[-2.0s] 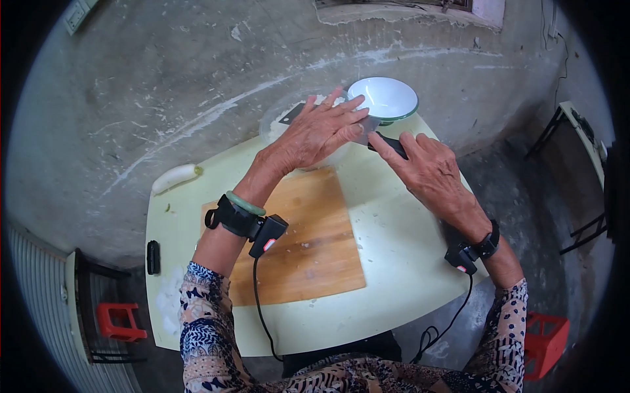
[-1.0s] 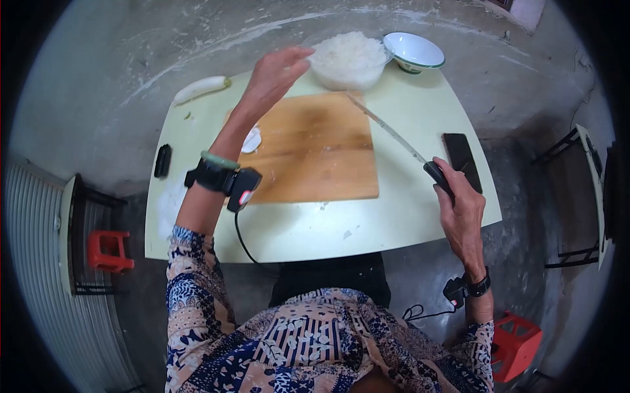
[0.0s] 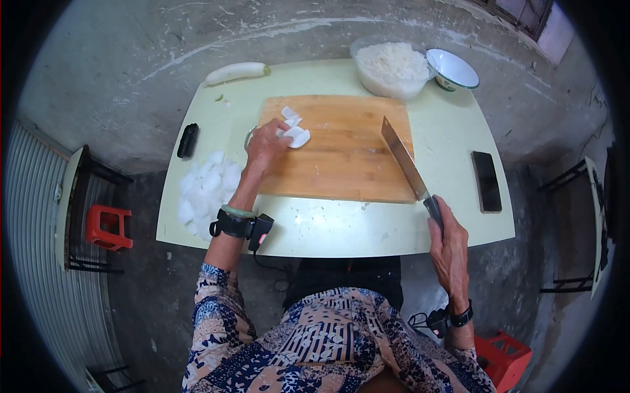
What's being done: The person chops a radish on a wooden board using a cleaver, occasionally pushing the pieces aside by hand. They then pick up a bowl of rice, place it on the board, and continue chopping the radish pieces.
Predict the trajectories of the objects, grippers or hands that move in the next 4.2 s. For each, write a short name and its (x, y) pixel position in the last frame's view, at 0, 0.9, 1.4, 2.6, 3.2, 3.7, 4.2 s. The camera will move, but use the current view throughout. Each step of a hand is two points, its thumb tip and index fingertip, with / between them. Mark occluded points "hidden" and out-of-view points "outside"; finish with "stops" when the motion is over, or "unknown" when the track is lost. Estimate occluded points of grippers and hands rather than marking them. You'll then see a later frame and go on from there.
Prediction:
steel cleaver with black handle: (408, 169) (402, 162) (373, 172) (388, 145) (372, 132) stops
white half-moon radish slice: (299, 139) (344, 160) (323, 138) (366, 155) stops
white half-moon radish slice: (292, 133) (322, 133) stops
left hand: (288, 140)/(283, 132) (341, 165)/(335, 156) (315, 142)/(310, 142) (363, 163)/(358, 154) stops
right hand: (434, 221)/(438, 197) (430, 216)/(433, 192) (411, 221)/(408, 197) (419, 199)/(421, 165) (403, 183)/(399, 148) (403, 180)/(401, 159) (399, 179)/(399, 159)

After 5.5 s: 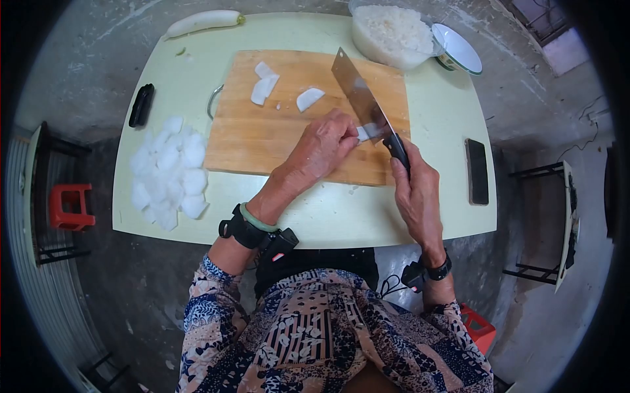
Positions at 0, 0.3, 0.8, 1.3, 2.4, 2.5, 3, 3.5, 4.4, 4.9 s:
steel cleaver with black handle: (365, 104) (359, 102) (358, 101) (366, 91) (359, 100) (361, 100) (359, 100) (350, 99) (357, 98) (365, 90)
right hand: (398, 163)/(397, 144) (389, 164)/(390, 142) (389, 163)/(389, 140) (395, 162)/(396, 138) (389, 158)/(390, 139) (391, 159)/(390, 138) (388, 158)/(389, 134) (382, 158)/(381, 133) (383, 157)/(383, 137) (395, 155)/(395, 133)

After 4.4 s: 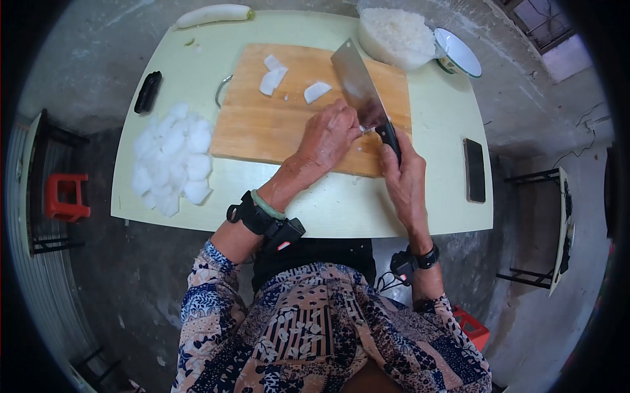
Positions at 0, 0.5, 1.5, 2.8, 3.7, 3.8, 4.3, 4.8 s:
steel cleaver with black handle: (363, 92) (372, 84) (364, 95) (382, 83) (372, 86) (387, 81) (372, 98) (368, 96)
small bunch of chopped radish strips: hidden hidden hidden (379, 124) (379, 124) (379, 124) (372, 130) (361, 122)
left hand: (356, 130)/(350, 125) (360, 130)/(354, 124) (361, 133)/(354, 128) (360, 131)/(354, 128) (361, 131)/(357, 125) (361, 133)/(360, 124) (363, 136)/(363, 124) (321, 101)/(323, 83)
right hand: (387, 150)/(387, 131) (399, 147)/(399, 126) (392, 153)/(392, 129) (410, 144)/(413, 121) (403, 142)/(403, 123) (412, 142)/(415, 122) (400, 159)/(401, 136) (394, 155)/(397, 130)

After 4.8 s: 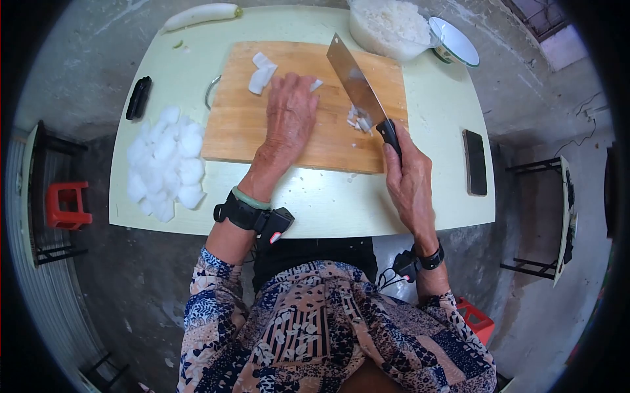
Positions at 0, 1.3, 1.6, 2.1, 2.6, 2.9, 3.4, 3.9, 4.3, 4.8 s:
steel cleaver with black handle: (360, 89) (356, 77) (342, 69) (328, 83) (331, 81) (331, 75) (329, 79) (328, 78) (327, 74) (330, 80)
white half-moon radish slice: (313, 85) (334, 115) (332, 115) (328, 114) (334, 114) (336, 115) (334, 114) (331, 115) stops
left hand: (312, 97)/(313, 79) (323, 109)/(322, 104) (321, 112)/(317, 108) (323, 120)/(318, 111) (327, 119)/(321, 115) (326, 119)/(322, 116) (325, 117)/(321, 116) (322, 119)/(315, 115) (325, 123)/(315, 117) (326, 128)/(314, 119)
right hand: (389, 150)/(392, 124) (388, 146)/(392, 116) (377, 138)/(381, 106) (368, 140)/(366, 111) (369, 139)/(367, 110) (370, 136)/(370, 104) (364, 137)/(365, 108) (363, 137)/(363, 108) (367, 138)/(371, 106) (369, 141)/(370, 108)

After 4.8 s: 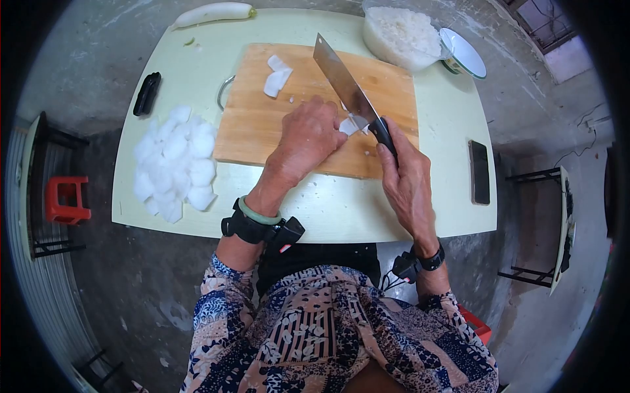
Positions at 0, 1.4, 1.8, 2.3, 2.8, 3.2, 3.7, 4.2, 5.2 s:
steel cleaver with black handle: (349, 88) (348, 84) (346, 91) (344, 90) (344, 90) (338, 94) (393, 91) (384, 103) (385, 73)
left hand: (340, 135)/(329, 125) (340, 133)/(330, 128) (337, 134)/(328, 130) (336, 133)/(327, 130) (338, 128)/(327, 126) (337, 128)/(326, 127) (353, 138)/(357, 111) (368, 147)/(369, 113) (370, 95)/(387, 98)
right hand: (384, 150)/(387, 118) (382, 150)/(386, 119) (379, 154)/(380, 122) (378, 154)/(381, 121) (378, 153)/(380, 122) (372, 153)/(374, 124) (416, 155)/(420, 133) (406, 161)/(414, 135) (413, 140)/(407, 122)

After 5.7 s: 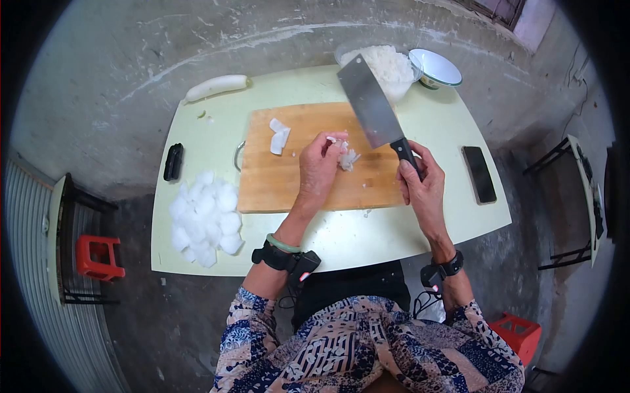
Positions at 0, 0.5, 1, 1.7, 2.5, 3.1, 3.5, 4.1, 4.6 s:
steel cleaver with black handle: (375, 109) (400, 150) (400, 149) (401, 149) (401, 151) (395, 149) (366, 138) (354, 134) (350, 131)
left hand: (342, 145)/(344, 136) (342, 158)/(345, 140) (347, 162)/(343, 138) (350, 160)/(352, 148) (354, 162)/(352, 154) (350, 157)/(345, 143) (354, 154)/(345, 147) (354, 163)/(345, 155) (352, 158)/(345, 153)
right hand: (400, 162)/(401, 145) (422, 194)/(420, 181) (419, 197)/(417, 185) (419, 198)/(417, 185) (419, 199)/(417, 186) (419, 198)/(417, 183) (397, 175)/(395, 160) (384, 171)/(385, 160) (383, 170)/(383, 158)

